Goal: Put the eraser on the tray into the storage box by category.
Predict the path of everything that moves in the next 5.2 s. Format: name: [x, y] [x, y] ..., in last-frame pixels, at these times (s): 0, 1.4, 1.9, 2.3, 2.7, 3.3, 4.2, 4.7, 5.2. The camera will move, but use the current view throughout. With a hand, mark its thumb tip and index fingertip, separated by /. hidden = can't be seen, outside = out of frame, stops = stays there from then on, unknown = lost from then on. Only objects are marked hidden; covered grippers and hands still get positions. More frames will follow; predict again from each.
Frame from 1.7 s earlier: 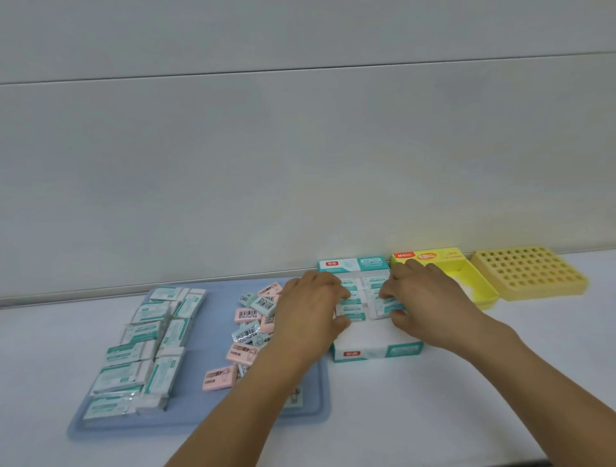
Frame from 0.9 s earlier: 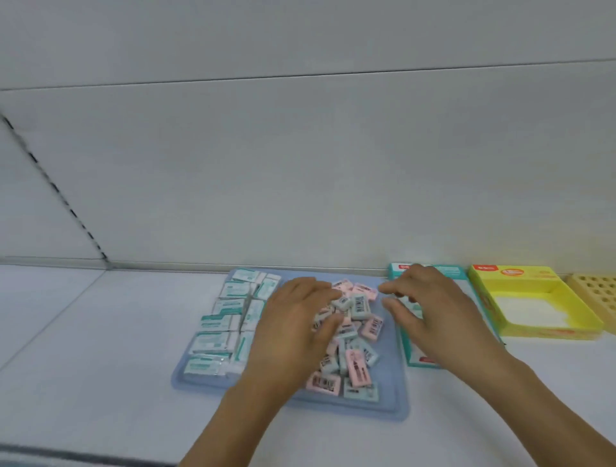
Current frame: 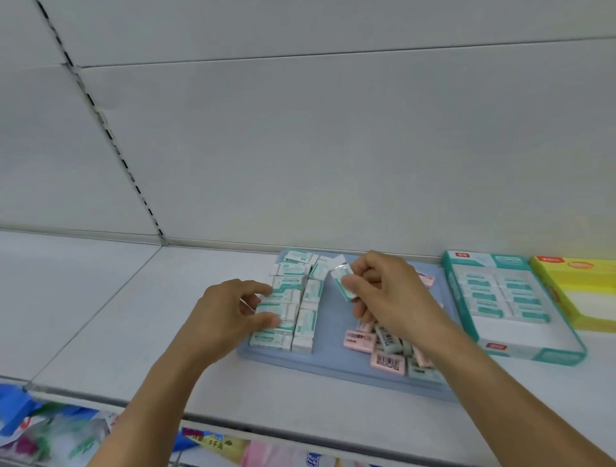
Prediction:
white and teal eraser: [344, 281] [504, 324] [501, 322] [496, 322] [498, 324] [495, 318] hidden hidden hidden
white and teal eraser: [262, 306] [501, 284] [544, 324] [540, 324] [536, 325] [539, 321] [539, 321] hidden hidden
white and teal eraser: hidden hidden hidden hidden hidden hidden [334, 263] [497, 324] [497, 331]
white and teal eraser: hidden hidden hidden hidden hidden hidden [275, 291] [457, 277] [455, 276]
left hand: [281, 317]/[272, 288] [465, 285]/[473, 286] [493, 320]/[488, 302] [494, 316]/[486, 302] [491, 311]/[478, 304] [270, 288]/[259, 265] [274, 297]/[274, 297] [451, 289]/[449, 289] [455, 287]/[451, 287]
right hand: [345, 277]/[352, 283] [506, 280]/[507, 293] [537, 311]/[534, 315] [513, 322]/[501, 303] [523, 317]/[529, 322] [320, 274]/[310, 269] [329, 273]/[332, 261] [505, 331]/[493, 322] [486, 323]/[493, 325]

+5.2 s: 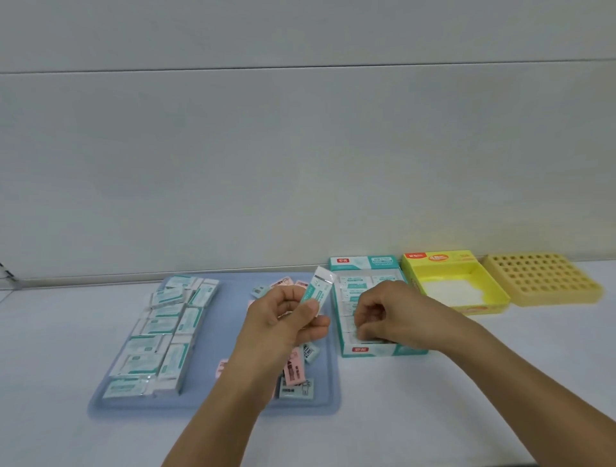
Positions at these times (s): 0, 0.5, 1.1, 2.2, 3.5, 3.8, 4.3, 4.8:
white and teal eraser: [317, 290] [361, 274] [393, 339] hidden hidden hidden hidden [408, 336]
white and teal eraser: hidden hidden hidden hidden [273, 274] [304, 272] [365, 284] [386, 276]
left hand: [315, 302]/[315, 301] [367, 289]/[353, 287] [362, 335]/[373, 327] [154, 291]/[154, 269] [276, 291]/[268, 264] [301, 286]/[296, 253] [343, 266]/[352, 257] [366, 298]/[362, 275]
right hand: [356, 328]/[362, 329] [362, 281]/[366, 286] [407, 328]/[400, 338] [239, 287]/[224, 286] [350, 281]/[351, 271] [351, 276]/[343, 249] [368, 295]/[365, 274] [383, 271]/[377, 270]

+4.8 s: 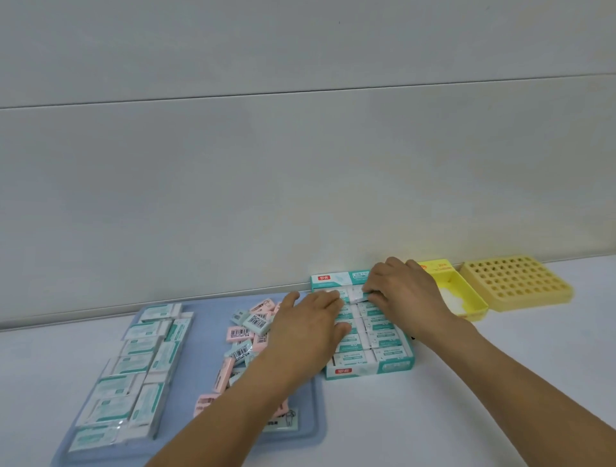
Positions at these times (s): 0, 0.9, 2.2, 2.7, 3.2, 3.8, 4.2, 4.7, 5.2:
white and teal eraser: hidden hidden [247, 305] [317, 310] [372, 306] stops
left hand: [347, 316]/[343, 293] [121, 367]/[126, 339] [239, 313]/[240, 311] [295, 298]/[307, 298] [351, 332]/[349, 311] [344, 332]/[345, 313] [185, 365]/[197, 335] [107, 390]/[115, 359] [132, 354]/[131, 351]
right hand: [364, 286]/[357, 286] [188, 346]/[139, 352] [343, 312]/[336, 309] [323, 321]/[310, 294] [373, 296]/[369, 297] [370, 305]/[361, 305] [279, 326]/[277, 326] [149, 424]/[124, 400] [204, 339]/[181, 333]

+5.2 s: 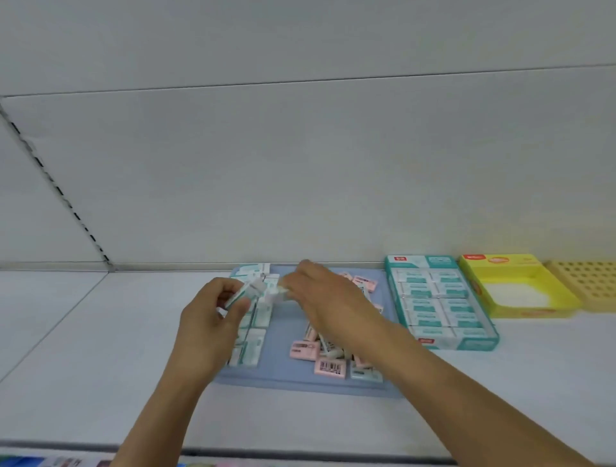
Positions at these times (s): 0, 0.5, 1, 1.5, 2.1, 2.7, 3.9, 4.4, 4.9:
white and teal eraser: [276, 292] [415, 302] stops
white and teal eraser: [244, 294] [362, 281] [417, 274] [448, 300] [452, 301] stops
white and teal eraser: hidden [254, 349] [254, 349] [254, 349] [258, 351] [261, 353] [417, 310] [420, 315] [430, 314]
white and teal eraser: hidden [213, 345] [213, 345] [213, 345] [213, 345] [214, 334] [367, 294] [376, 293] [458, 293]
left hand: [244, 297]/[246, 293] [358, 290]/[360, 279] [404, 287]/[411, 270] [423, 305]/[420, 299] [304, 291]/[306, 273] [220, 338]/[214, 330] [362, 303]/[362, 281] [371, 309]/[370, 282] [409, 278]/[413, 272]
right hand: [301, 293]/[282, 285] [427, 304]/[419, 295] [421, 279]/[417, 266] [447, 316]/[446, 309] [354, 291]/[348, 289] [266, 346]/[249, 338] [426, 313]/[415, 314] [425, 312]/[404, 305] [464, 287]/[454, 283]

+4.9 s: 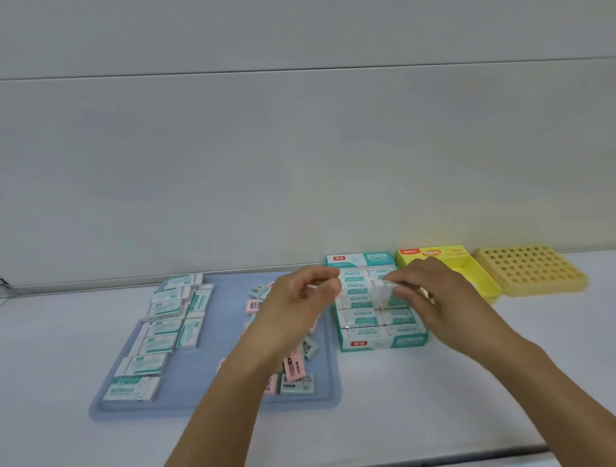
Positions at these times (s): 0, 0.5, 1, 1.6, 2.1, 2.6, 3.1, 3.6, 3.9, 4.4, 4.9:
white and teal eraser: [386, 293] [393, 313] [393, 315] [392, 318] [392, 318] hidden hidden hidden hidden hidden hidden
white and teal eraser: [190, 332] [190, 332] [189, 338] [188, 344] [200, 316] [368, 321] [364, 329] [366, 331] hidden hidden hidden
white and teal eraser: [132, 389] [132, 389] [132, 389] [136, 387] [143, 377] [315, 307] [331, 306] [389, 286] [402, 317] [395, 328] hidden
left hand: [338, 282]/[343, 274] [367, 345]/[367, 308] [225, 327]/[226, 307] [145, 399]/[134, 379] [148, 383]/[140, 361] [318, 315]/[318, 309] [324, 313]/[331, 298] [374, 301]/[373, 292] [377, 340]/[380, 316] [369, 340]/[377, 328] [278, 299]/[279, 277]
right hand: [393, 286]/[385, 282] [390, 313]/[381, 305] [271, 319]/[264, 312] [193, 348]/[187, 331] [205, 332]/[197, 308] [376, 332]/[378, 315] [375, 313]/[369, 314] [390, 270]/[387, 272] [397, 307]/[378, 297] [398, 312]/[380, 320] [329, 295]/[313, 297]

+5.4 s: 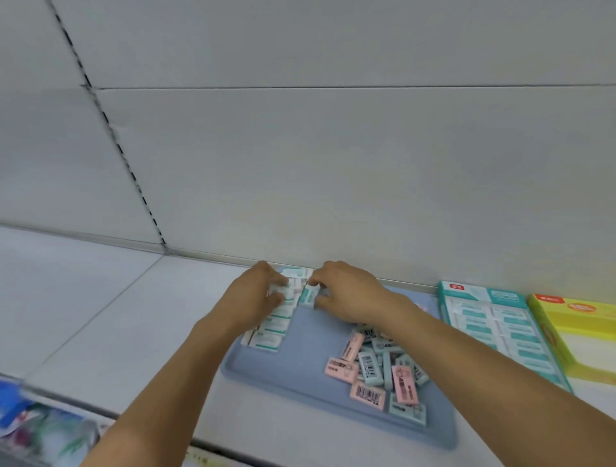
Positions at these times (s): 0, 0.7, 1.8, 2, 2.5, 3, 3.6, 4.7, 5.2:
white and teal eraser: [310, 294] [334, 270] [472, 306] [473, 306] [474, 307] [469, 306] stops
white and teal eraser: [286, 289] [294, 285] [435, 295] [468, 316] [519, 320] [507, 313] [514, 313] [514, 313] hidden
white and teal eraser: hidden hidden [309, 272] [309, 272] [309, 272] [309, 272] [295, 273] [391, 296] [497, 323]
white and teal eraser: hidden hidden [293, 286] [293, 286] [293, 286] [293, 286] [289, 285] [361, 289] [392, 302]
left hand: [282, 292]/[286, 280] [296, 291]/[289, 285] [432, 290]/[443, 296] [466, 298]/[477, 305] [486, 343]/[475, 306] [484, 342]/[473, 303] [284, 289]/[289, 272] [387, 294]/[384, 300] [394, 273]/[415, 283]
right hand: [315, 292]/[312, 280] [347, 269]/[347, 270] [475, 293]/[468, 266] [471, 301]/[456, 287] [508, 315]/[503, 299] [505, 301]/[498, 305] [313, 280]/[297, 262] [389, 282]/[397, 279] [492, 325]/[487, 307]

